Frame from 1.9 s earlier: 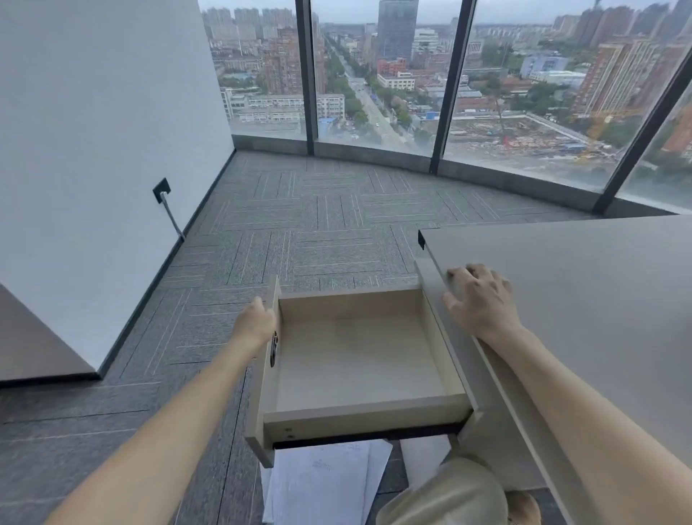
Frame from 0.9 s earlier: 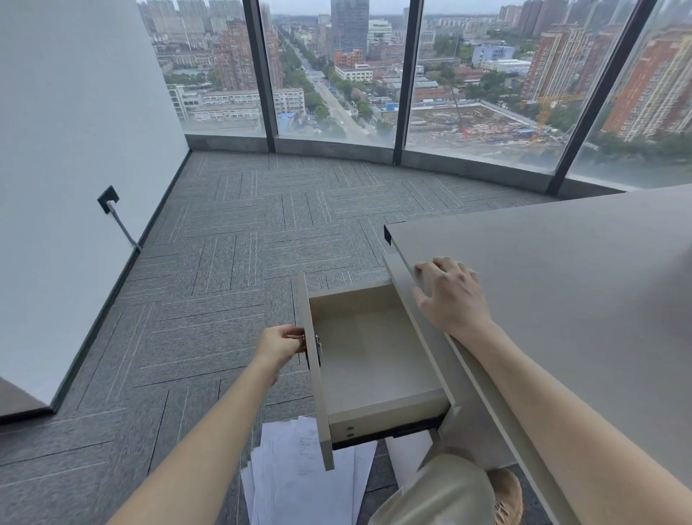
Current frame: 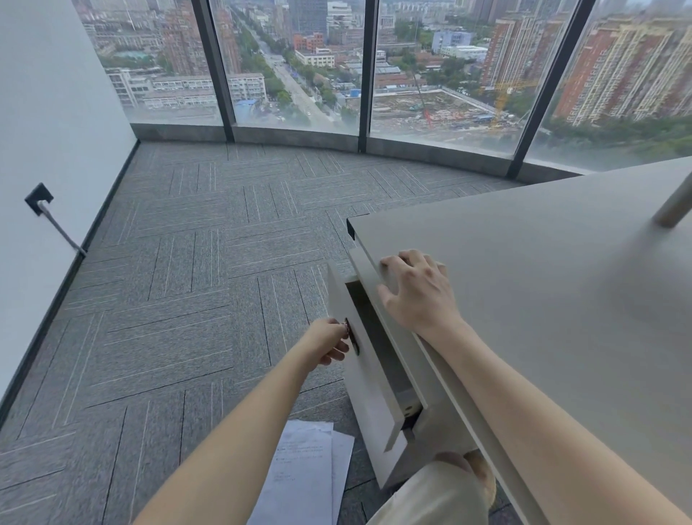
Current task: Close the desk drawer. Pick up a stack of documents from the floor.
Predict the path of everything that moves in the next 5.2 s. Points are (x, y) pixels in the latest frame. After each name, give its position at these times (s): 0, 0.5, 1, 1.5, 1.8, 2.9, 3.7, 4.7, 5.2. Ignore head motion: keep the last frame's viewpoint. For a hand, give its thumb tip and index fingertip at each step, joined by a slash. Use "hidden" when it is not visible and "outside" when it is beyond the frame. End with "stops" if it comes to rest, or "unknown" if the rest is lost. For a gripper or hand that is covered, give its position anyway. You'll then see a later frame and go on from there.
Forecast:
beige desk drawer with lock: (368, 357) (380, 343) (383, 343) (383, 343) (383, 343) (371, 344) stops
stack of white printed documents: (303, 478) (303, 478) (303, 478) (303, 478) (303, 478) (303, 478) (303, 478) (263, 461) (260, 460)
left hand: (342, 332)/(346, 339) (366, 328)/(366, 331) (372, 323)/(367, 324) (364, 330)/(364, 324) (364, 328)/(366, 326) (255, 427)/(251, 422) (222, 474)/(227, 479) (223, 510)/(219, 506) (233, 505)/(225, 504)
right hand: (382, 286)/(384, 269) (383, 284)/(386, 271) (385, 285)/(388, 271) (384, 284)/(388, 270) (384, 284)/(388, 269) (329, 402)/(331, 384) (291, 440)/(298, 442) (318, 476)/(341, 459) (304, 475)/(327, 452)

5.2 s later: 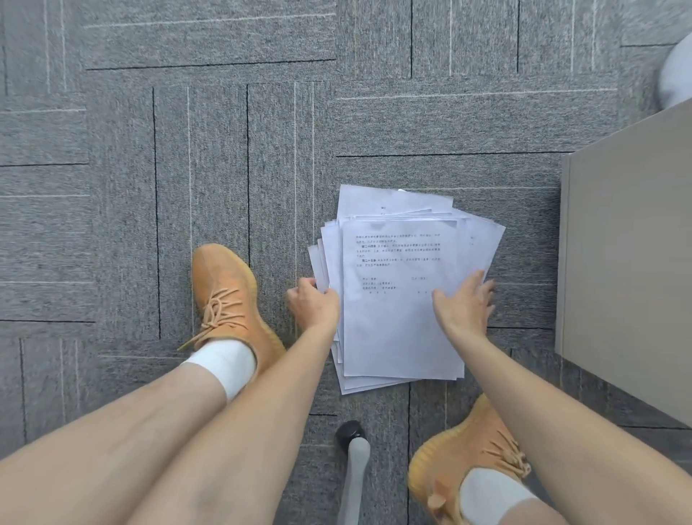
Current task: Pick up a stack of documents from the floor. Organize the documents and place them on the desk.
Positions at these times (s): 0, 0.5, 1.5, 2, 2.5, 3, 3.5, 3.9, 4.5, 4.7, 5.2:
stack of white printed documents: (400, 290) (406, 285) (415, 302) (640, 102) hidden hidden hidden hidden hidden hidden hidden
left hand: (327, 293)/(315, 284) (354, 291)/(344, 271) (377, 298)/(364, 287) (519, 65)/(399, 55) unknown
right hand: (439, 291)/(482, 270) (444, 289)/(480, 268) (465, 297)/(489, 285) outside unknown

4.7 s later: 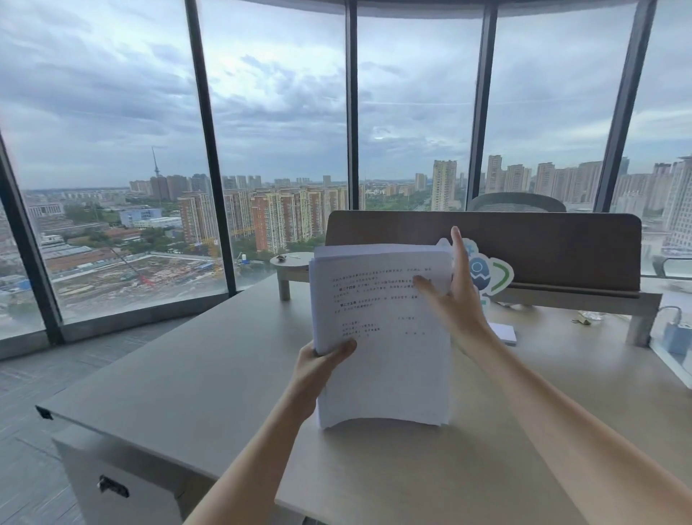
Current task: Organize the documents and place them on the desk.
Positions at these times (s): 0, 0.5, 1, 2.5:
stack of white printed documents: (382, 338) (380, 340) (379, 330) (270, 334)
left hand: (356, 347)/(353, 343) (356, 355)/(354, 352) (354, 352)/(354, 354) (228, 338)/(236, 338)
right hand: (413, 277)/(452, 224) (414, 286)/(444, 255) (411, 339)/(416, 325) (297, 334)/(299, 328)

